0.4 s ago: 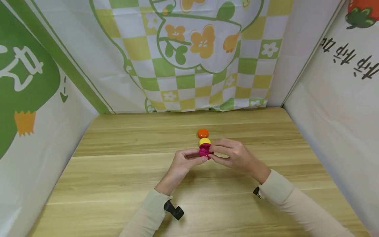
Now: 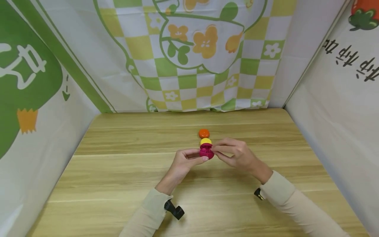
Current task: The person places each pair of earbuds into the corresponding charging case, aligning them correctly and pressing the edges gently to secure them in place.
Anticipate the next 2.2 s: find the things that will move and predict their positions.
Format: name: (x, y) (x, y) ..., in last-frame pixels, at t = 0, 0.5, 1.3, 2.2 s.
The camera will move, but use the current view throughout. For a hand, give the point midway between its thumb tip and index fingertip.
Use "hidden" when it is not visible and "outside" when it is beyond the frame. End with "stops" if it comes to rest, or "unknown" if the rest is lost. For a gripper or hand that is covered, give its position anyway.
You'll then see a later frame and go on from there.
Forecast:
right hand: (208, 153) (209, 142) (209, 146) (207, 154)

